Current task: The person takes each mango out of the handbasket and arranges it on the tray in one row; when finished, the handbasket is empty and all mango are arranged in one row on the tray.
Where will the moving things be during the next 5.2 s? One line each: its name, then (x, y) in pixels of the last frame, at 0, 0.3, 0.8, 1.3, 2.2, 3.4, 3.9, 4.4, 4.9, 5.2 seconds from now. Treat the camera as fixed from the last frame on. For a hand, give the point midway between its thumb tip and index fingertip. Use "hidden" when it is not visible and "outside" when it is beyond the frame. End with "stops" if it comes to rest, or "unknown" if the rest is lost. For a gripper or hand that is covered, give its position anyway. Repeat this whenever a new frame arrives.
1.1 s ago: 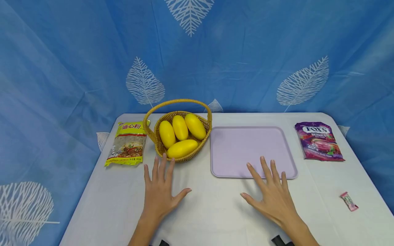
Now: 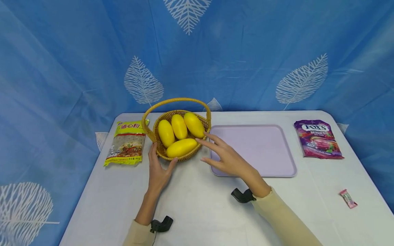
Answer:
yellow mango: (182, 148) (182, 148) (181, 148) (180, 149) (180, 148) (197, 138) (219, 139) (228, 138) (228, 138) (226, 141)
right hand: (201, 151) (192, 146) (183, 144) (180, 147) (178, 148) (197, 140) (218, 141) (229, 138) (228, 138) (225, 142)

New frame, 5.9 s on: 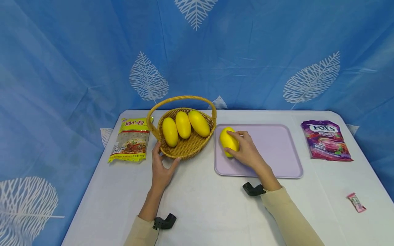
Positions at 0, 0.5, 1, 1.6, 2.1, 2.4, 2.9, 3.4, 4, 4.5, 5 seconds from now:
yellow mango: (199, 124) (199, 124) (199, 124) (198, 124) (197, 129) (198, 129) (197, 127) (197, 127) (199, 128) (209, 126) (228, 127)
right hand: (228, 141) (224, 136) (200, 132) (192, 128) (193, 132) (193, 132) (194, 130) (193, 130) (196, 131) (207, 132) (229, 134)

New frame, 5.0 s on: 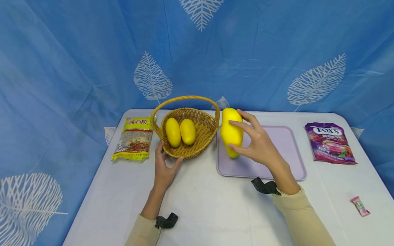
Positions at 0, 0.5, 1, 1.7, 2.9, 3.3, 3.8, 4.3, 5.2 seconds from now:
yellow mango: (232, 128) (254, 133) (254, 139) (250, 144) stops
right hand: (233, 135) (255, 137) (254, 142) (250, 147) (242, 139) (226, 139) (202, 143) (193, 136) (184, 133)

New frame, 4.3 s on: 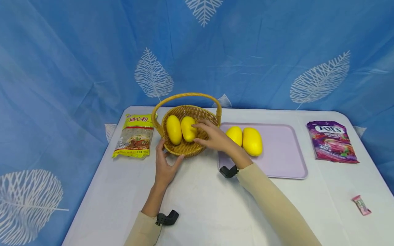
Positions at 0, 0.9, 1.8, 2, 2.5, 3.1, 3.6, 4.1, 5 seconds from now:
yellow mango: (189, 129) (190, 129) (190, 128) (190, 127) (193, 124) (206, 126) (232, 128) (266, 130) (272, 141)
right hand: (194, 134) (185, 131) (186, 132) (186, 131) (189, 129) (203, 132) (230, 138) (263, 137) (268, 145)

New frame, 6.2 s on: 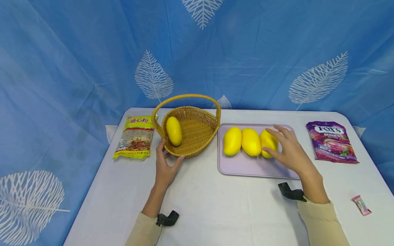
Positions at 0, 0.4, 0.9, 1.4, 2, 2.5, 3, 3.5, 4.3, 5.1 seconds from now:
yellow mango: (174, 131) (174, 131) (174, 131) (174, 131) (174, 131) (174, 130) (177, 129) (178, 129) (183, 126) (197, 128)
right hand: (267, 140) (259, 138) (220, 144) (194, 141) (177, 136) (171, 136) (173, 135) (175, 134) (181, 132) (196, 137)

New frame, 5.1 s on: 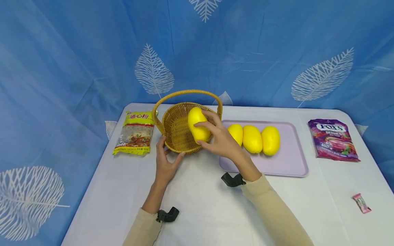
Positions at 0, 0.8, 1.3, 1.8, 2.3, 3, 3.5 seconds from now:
yellow mango: (199, 126) (238, 124) (276, 126) (293, 135) (290, 141) (292, 142) (294, 143)
right hand: (197, 134) (238, 135) (277, 134) (293, 139) (292, 142) (294, 143) (296, 144)

